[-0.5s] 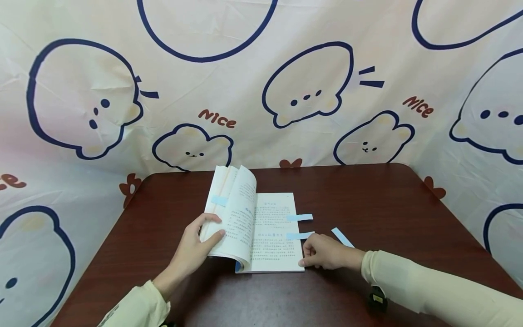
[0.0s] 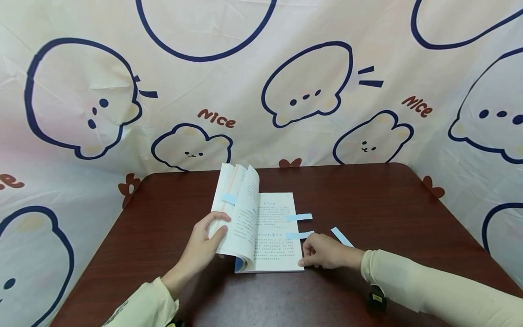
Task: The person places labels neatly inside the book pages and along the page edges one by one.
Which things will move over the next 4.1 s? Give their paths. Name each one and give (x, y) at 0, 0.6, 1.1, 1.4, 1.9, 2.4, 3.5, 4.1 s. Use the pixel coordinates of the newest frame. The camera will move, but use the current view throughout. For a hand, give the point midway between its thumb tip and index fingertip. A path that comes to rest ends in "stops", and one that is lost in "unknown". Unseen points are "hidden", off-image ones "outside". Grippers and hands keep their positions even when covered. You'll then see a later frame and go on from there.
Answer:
illustrated paperback book: (257, 227) (263, 228) (268, 227) stops
left hand: (224, 224) (243, 229) (253, 231) (261, 233) (265, 235) (275, 238) (282, 230) (292, 240)

